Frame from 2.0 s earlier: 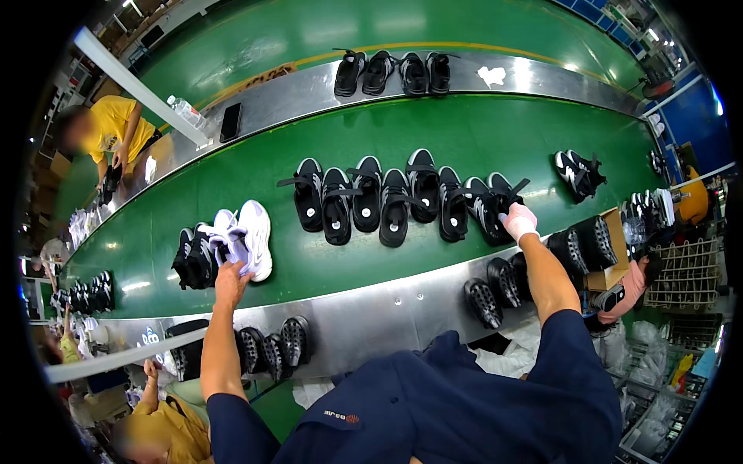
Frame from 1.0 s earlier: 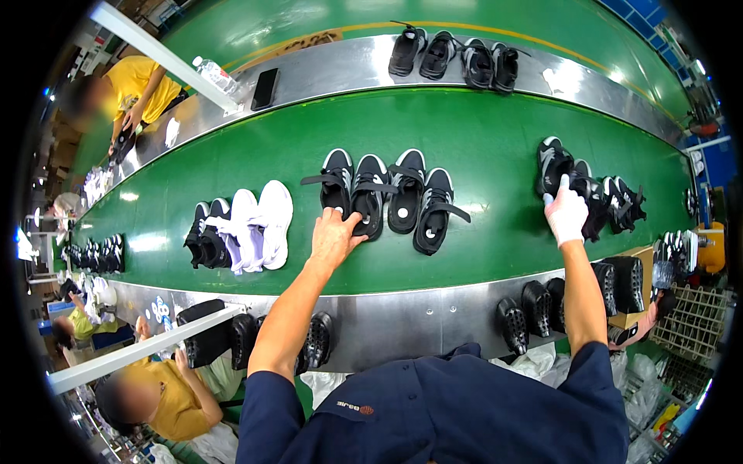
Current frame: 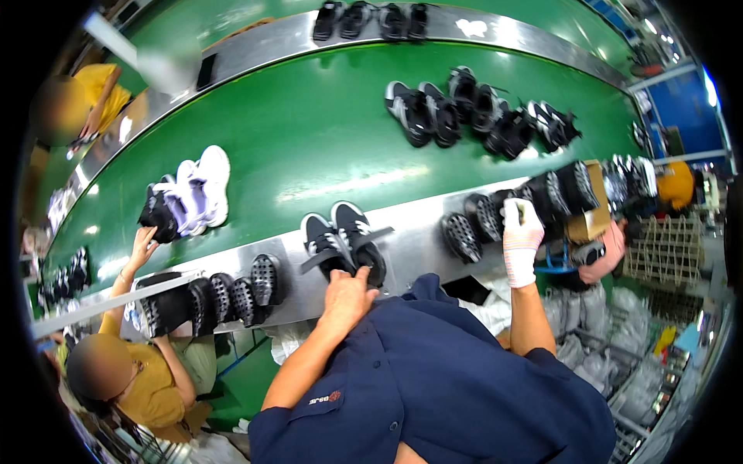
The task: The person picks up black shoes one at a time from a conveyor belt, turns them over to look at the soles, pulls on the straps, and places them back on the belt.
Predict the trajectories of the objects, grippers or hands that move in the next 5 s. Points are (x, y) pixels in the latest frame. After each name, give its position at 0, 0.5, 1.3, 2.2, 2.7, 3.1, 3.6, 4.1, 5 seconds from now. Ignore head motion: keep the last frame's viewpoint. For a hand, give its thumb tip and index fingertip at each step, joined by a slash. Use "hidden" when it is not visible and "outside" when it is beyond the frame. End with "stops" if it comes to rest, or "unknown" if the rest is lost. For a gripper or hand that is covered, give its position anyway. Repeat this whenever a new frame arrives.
black strap sneaker: (359, 241) (358, 240) (355, 236) (359, 230) (354, 227) (370, 237) (381, 224) (386, 230) (375, 237)
black perforated shoe insert: (461, 237) (461, 237) (463, 236) (389, 281) (386, 282) hidden hidden hidden hidden
left hand: (376, 293)/(363, 272) (400, 285)/(396, 278) (453, 223)/(445, 210) (363, 262)/(360, 257) (364, 258)/(358, 240) (384, 247)/(377, 242) (385, 243)/(371, 229) (387, 251)/(388, 215) (340, 277)/(316, 267)
right hand: (506, 203)/(506, 204) (469, 268)/(479, 256) (466, 263)/(478, 255) (393, 293)/(413, 290) (395, 294)/(413, 288) (394, 255)/(400, 255) (394, 251)/(401, 249) (408, 251)/(416, 234) (390, 250)/(396, 244)

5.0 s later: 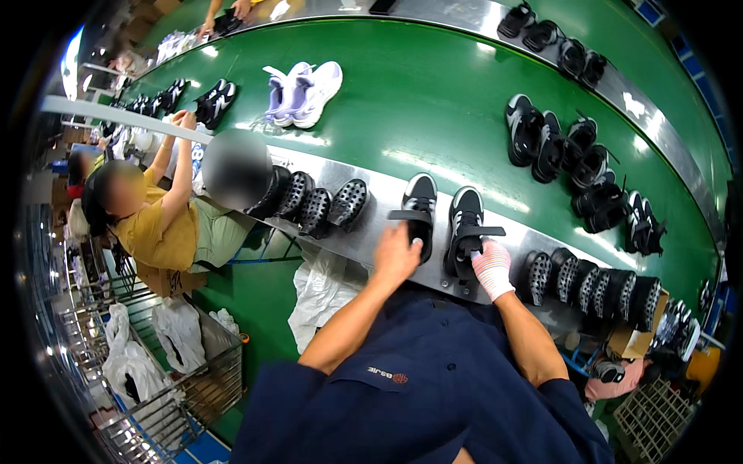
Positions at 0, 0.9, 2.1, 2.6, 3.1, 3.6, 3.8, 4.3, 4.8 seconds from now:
black strap sneaker: (418, 213) (417, 189) (440, 202) (435, 210) (443, 206) (443, 203) (437, 203) (438, 205) (431, 206)
black perforated shoe insert: (347, 203) (409, 216) hidden hidden hidden hidden hidden hidden hidden
left hand: (417, 244)/(401, 223) (399, 264)/(386, 238) (450, 223)/(455, 219) (430, 227)/(426, 196) (435, 231)/(431, 192) (438, 225)/(434, 197) (440, 220)/(440, 205) (436, 221)/(443, 210) (436, 231)/(442, 226)
right hand: (472, 249)/(479, 248) (395, 232)/(397, 230) (452, 241)/(460, 238) (442, 244)/(456, 236) (447, 227)/(460, 231) (445, 228)/(457, 232) (443, 233)/(450, 232) (441, 229)/(451, 232) (447, 229)/(457, 227)

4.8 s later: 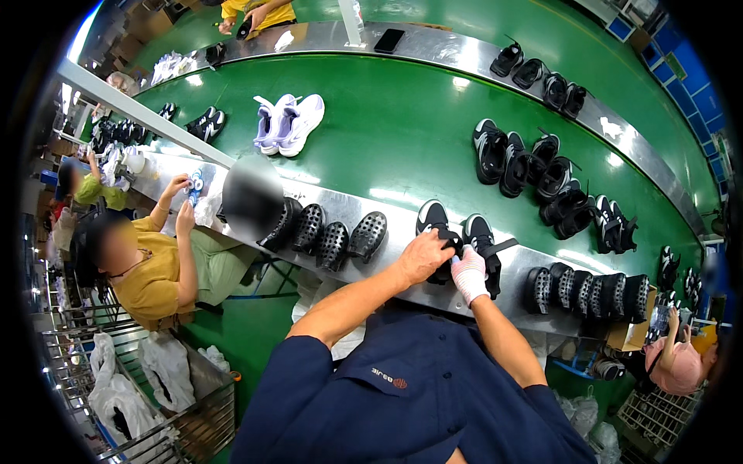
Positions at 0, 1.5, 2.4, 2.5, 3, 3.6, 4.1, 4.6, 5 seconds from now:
black strap sneaker: (435, 234) (426, 299) (421, 300) (427, 277) (419, 248) stops
left hand: (443, 257)/(449, 252) (404, 304)/(424, 272) (399, 308)/(405, 264) (401, 299)/(397, 264) (410, 267)/(399, 252) (446, 284)/(441, 281) (473, 273)/(460, 273) (470, 266)/(463, 275) (463, 265)/(462, 276)
right hand: (451, 255)/(460, 253) (442, 301)/(443, 300) (438, 280)/(442, 271) (451, 275)/(453, 267) (453, 283)/(460, 275) (499, 275)/(502, 274) (452, 279)/(454, 281) (488, 250)/(486, 260) (481, 269)/(477, 277)

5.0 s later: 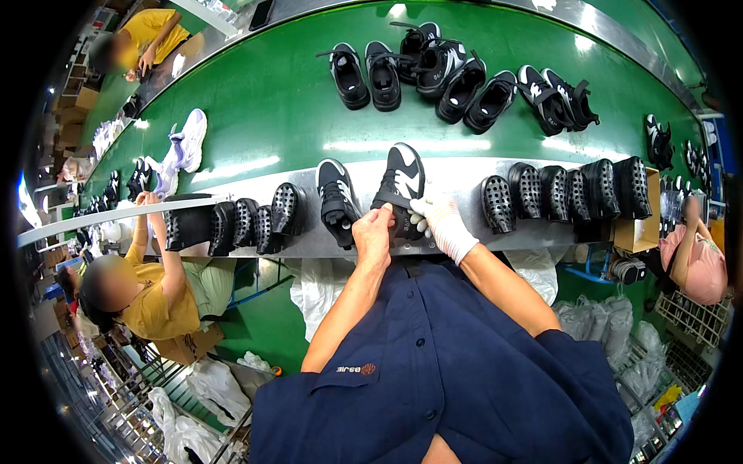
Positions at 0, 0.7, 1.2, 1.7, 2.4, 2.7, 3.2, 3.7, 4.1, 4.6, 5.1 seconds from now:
black strap sneaker: (338, 203) (338, 203) (338, 203) (338, 203) (333, 198) (274, 142) (232, 136) (226, 141) stops
black strap sneaker: (402, 189) (399, 188) (404, 186) (399, 181) (372, 187) (308, 132) (261, 132) (254, 134) stops
black strap sneaker: (349, 77) (349, 77) (349, 77) (349, 77) (349, 77) (349, 77) (349, 77) (349, 77) (349, 77) (321, 65) (394, 167)
black strap sneaker: (383, 77) (383, 77) (383, 77) (383, 77) (383, 77) (383, 77) (383, 77) (383, 77) (383, 77) (355, 70) (431, 179)
black strap sneaker: (417, 50) (417, 50) (417, 50) (417, 50) (417, 50) (417, 50) (417, 50) (401, 36) (428, 76) (425, 89) (425, 89)
black strap sneaker: (440, 67) (440, 67) (440, 67) (440, 67) (440, 67) (440, 67) (440, 67) (421, 61) (481, 81) (481, 94) (481, 94)
black strap sneaker pair: (476, 96) (476, 96) (476, 96) (476, 96) (476, 96) (476, 96) (476, 96) (459, 85) (553, 88) (539, 94) (539, 94)
black strap sneaker pair: (556, 100) (556, 100) (556, 100) (556, 100) (556, 100) (544, 97) (566, 104) (586, 114) stops
left hand: (388, 204)/(393, 215) (387, 205)/(391, 216) (399, 214)/(394, 206) (409, 211)/(409, 208) (388, 228)/(376, 212) (314, 170)/(301, 164) (267, 157)/(263, 138) (400, 94)/(407, 74) (462, 113)/(463, 108) (357, 118)/(352, 101) (419, 229)/(418, 210)
right hand: (411, 201)/(410, 211) (411, 210)/(413, 218) (412, 217)/(425, 204) (416, 213)/(421, 203) (431, 170)/(440, 158) (554, 117)/(562, 120) (574, 117)/(582, 119) (429, 125)/(441, 108) (552, 123)/(560, 105) (427, 136)/(431, 126) (561, 241)/(569, 240)

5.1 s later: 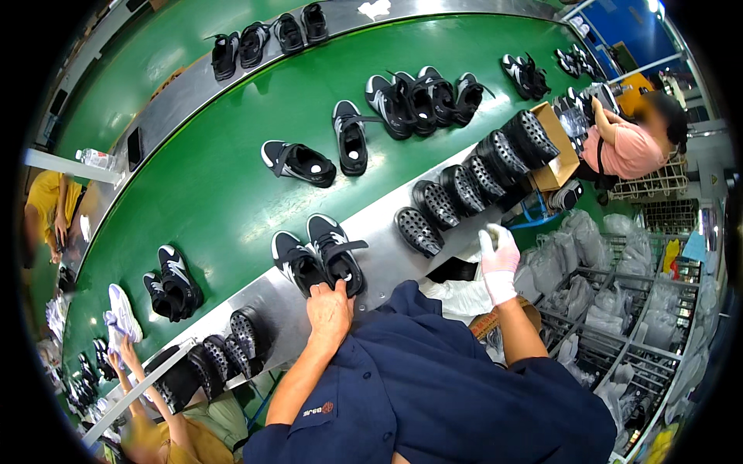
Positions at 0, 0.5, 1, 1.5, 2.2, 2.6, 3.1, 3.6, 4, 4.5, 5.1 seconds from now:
black strap sneaker: (298, 261) (309, 270) (305, 275) (305, 275) (305, 275) (305, 275) (305, 270) (321, 264) (312, 268) (304, 271) (310, 260)
black strap sneaker: (334, 253) (343, 255) (334, 250) (336, 250) (347, 261) (359, 252) (361, 246) (344, 250) stops
black perforated shoe insert: (418, 231) (419, 229) (400, 283) (364, 284) (369, 278) hidden hidden hidden hidden hidden hidden
black perforated shoe insert: hidden hidden hidden hidden hidden (241, 353) (241, 353) (241, 353) (227, 357) (316, 321) (344, 275)
left hand: (350, 298)/(340, 282) (377, 291)/(372, 280) (382, 249)/(377, 248) (340, 266)/(334, 255) (354, 263)/(347, 259) (361, 270)/(342, 228) (343, 292)/(321, 284) (298, 324)/(288, 319) (252, 369)/(237, 376) (309, 295)/(307, 291) (329, 268)/(324, 262)
right hand: (479, 234)/(485, 227) (431, 257)/(442, 241) (407, 299)/(418, 284) (380, 293)/(396, 284) (378, 290)/(390, 285) (378, 268)/(387, 252) (376, 257)/(378, 248) (375, 264)/(386, 254) (330, 314)/(334, 298) (327, 343)/(330, 317) (361, 286)/(372, 278)

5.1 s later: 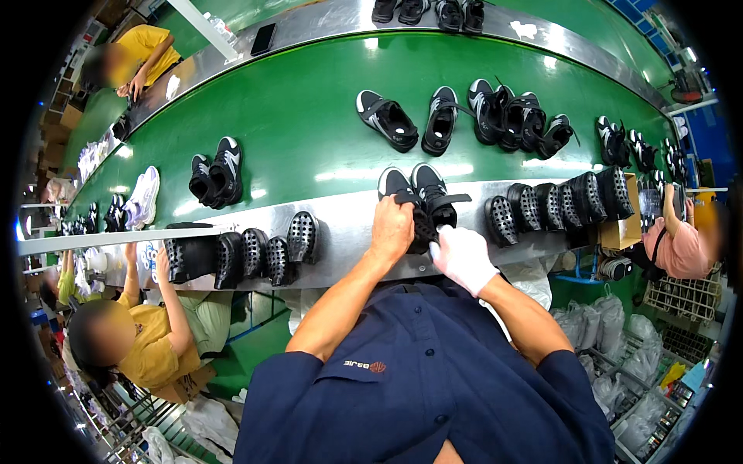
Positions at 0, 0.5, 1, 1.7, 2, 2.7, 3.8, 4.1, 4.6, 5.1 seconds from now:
black strap sneaker: (398, 200) (387, 204) (391, 211) (387, 212) (384, 207) (274, 151) (255, 154) stops
black strap sneaker: (434, 200) (434, 200) (434, 200) (434, 200) (434, 200) (306, 144) (281, 146) stops
black strap sneaker: (387, 121) (387, 121) (387, 121) (387, 121) (387, 121) (387, 121) (400, 148) (401, 206) (417, 211) (418, 212)
black strap sneaker: (440, 121) (440, 121) (440, 121) (440, 121) (440, 121) (440, 121) (434, 149) (431, 199) (445, 204) (449, 199)
black strap sneaker pair: (496, 115) (496, 115) (496, 115) (496, 115) (496, 115) (487, 114) (533, 111) stops
black perforated shoe insert: hidden hidden hidden hidden hidden (507, 222) (507, 222) (507, 222) (507, 222) (508, 239)
left hand: (410, 216)/(408, 209) (397, 218)/(405, 209) (397, 227)/(387, 199) (383, 235)/(380, 224) (402, 262)/(406, 240) (315, 181)/(302, 174) (426, 186)/(426, 173) (422, 255)/(423, 235) (450, 250)/(446, 247) (512, 217)/(507, 196)
right hand: (433, 245)/(445, 243) (405, 234)/(407, 227) (404, 229)/(414, 220) (404, 227)/(411, 222) (454, 225)/(464, 218) (485, 148)/(497, 125) (436, 188)/(440, 163) (437, 251)/(436, 232) (500, 248)/(519, 236) (509, 260)/(509, 250)

